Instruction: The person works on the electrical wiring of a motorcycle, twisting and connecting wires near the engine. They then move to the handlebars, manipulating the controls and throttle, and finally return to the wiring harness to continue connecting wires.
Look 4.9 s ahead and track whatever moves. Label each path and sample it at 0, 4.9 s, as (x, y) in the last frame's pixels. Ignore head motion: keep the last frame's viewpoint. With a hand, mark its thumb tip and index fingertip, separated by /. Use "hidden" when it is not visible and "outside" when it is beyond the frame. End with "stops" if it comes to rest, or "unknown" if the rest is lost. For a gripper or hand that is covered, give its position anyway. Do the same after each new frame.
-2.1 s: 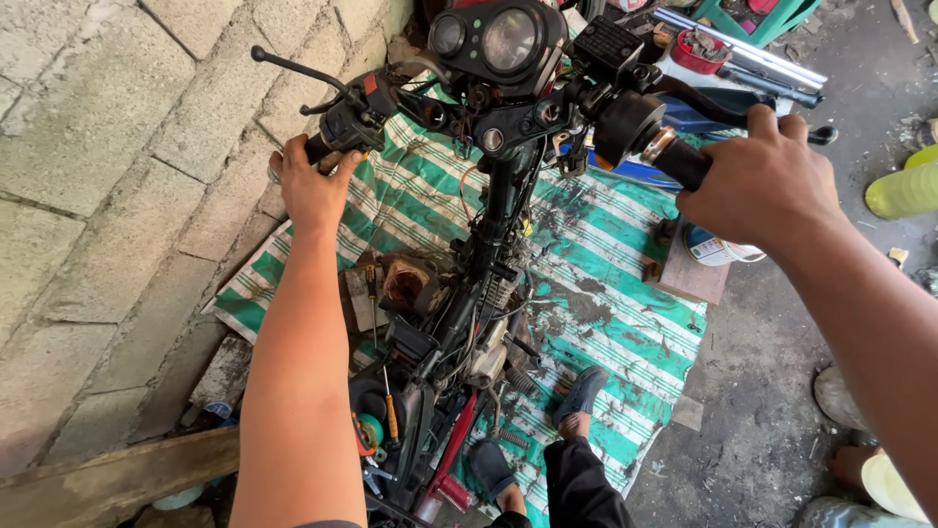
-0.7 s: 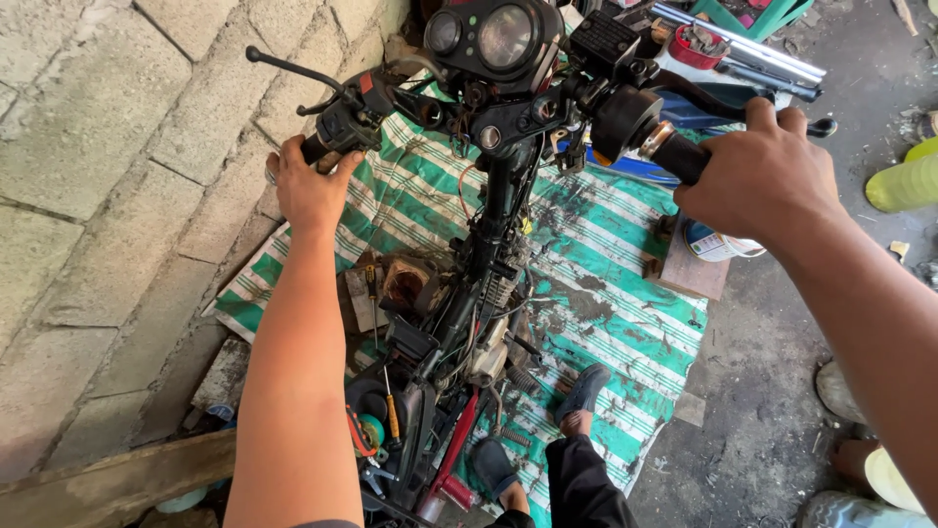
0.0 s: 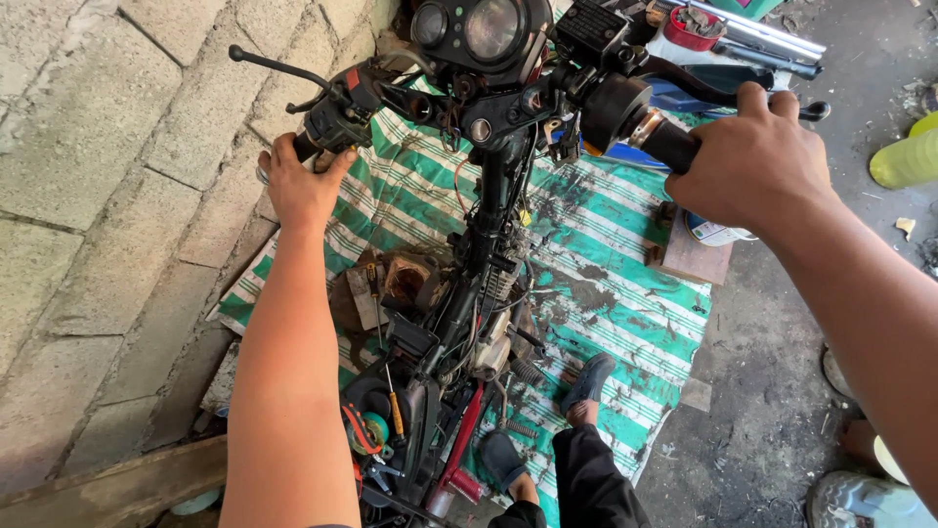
black motorcycle handlebar with gauges: (492, 111) (435, 110)
left hand: (352, 150)/(293, 137) (384, 137)/(316, 114)

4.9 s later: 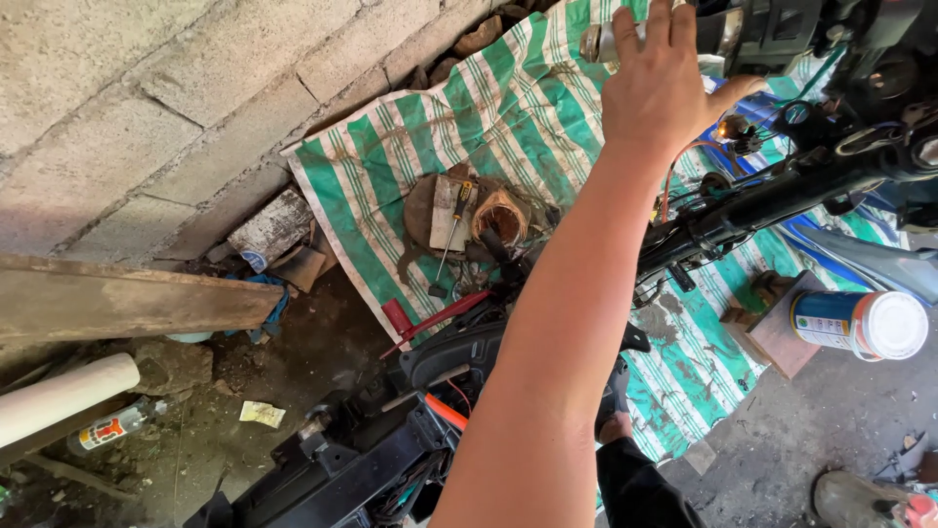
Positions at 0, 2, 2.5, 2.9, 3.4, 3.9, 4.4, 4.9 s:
black motorcycle handlebar with gauges: (901, 95) outside outside outside outside stops
left hand: (759, 85)/(684, 0) (718, 77)/outside (728, 80)/outside (732, 75)/outside (714, 65)/outside (712, 63)/outside (710, 75)/outside (710, 64)/outside

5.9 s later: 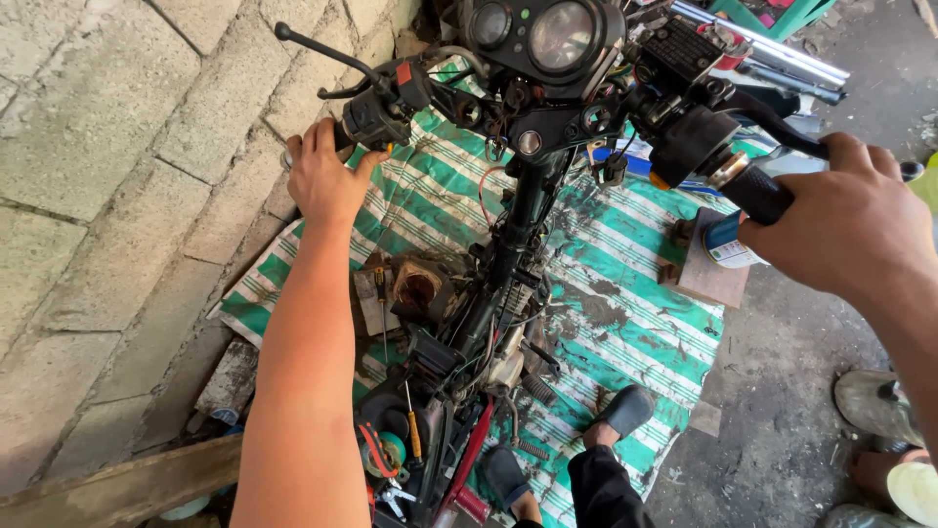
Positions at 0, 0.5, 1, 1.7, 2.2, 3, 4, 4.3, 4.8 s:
wiring harness with yellow wires: hidden hidden hidden hidden hidden (562, 100) (562, 100) (581, 101) (586, 96)
left hand: (384, 151)/(328, 120) (385, 154)/(322, 124) (394, 151)/(328, 124) (379, 147)/(310, 114) (486, 253)/(451, 255) outside/(890, 66) (696, 282)/(681, 263) (692, 150)/(683, 159) (636, 26)/(618, 47)
right hand: (746, 223)/(758, 197) (737, 223)/(757, 198) (731, 229)/(759, 201) (726, 230)/(750, 208) (708, 250)/(745, 204) outside (612, 38)/(591, 44) (615, 55)/(602, 61) (612, 56)/(610, 55)

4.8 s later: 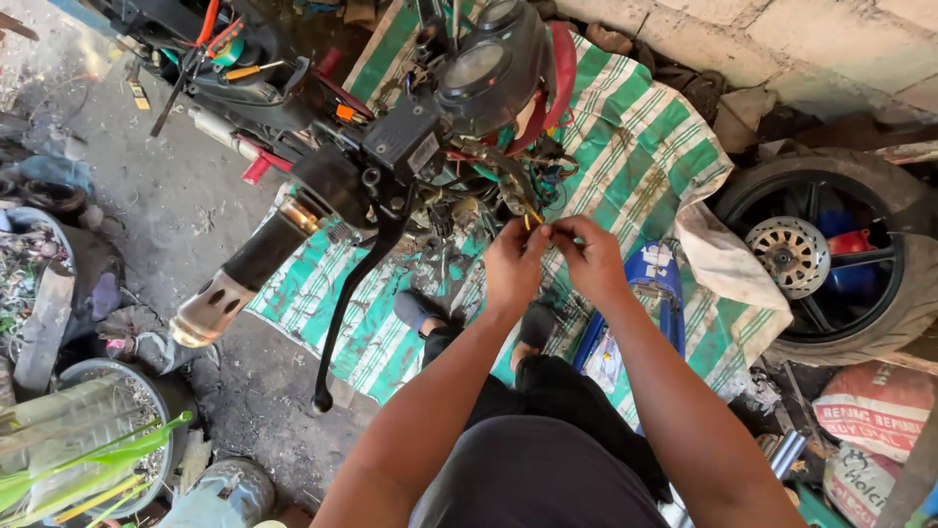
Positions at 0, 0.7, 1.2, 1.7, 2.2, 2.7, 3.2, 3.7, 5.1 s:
left hand: (543, 229)/(540, 223) (536, 225)/(544, 219) (527, 227)/(536, 234) (529, 219)/(546, 212) (530, 243)/(533, 236) (544, 238)/(544, 227) stops
right hand: (553, 232)/(551, 227) (560, 229)/(556, 231) (558, 228)/(554, 240) (565, 242)/(553, 234) (546, 256)/(564, 244) (544, 254)/(560, 246) (538, 249)/(541, 242) (549, 243)/(557, 254) (567, 248)/(551, 239)

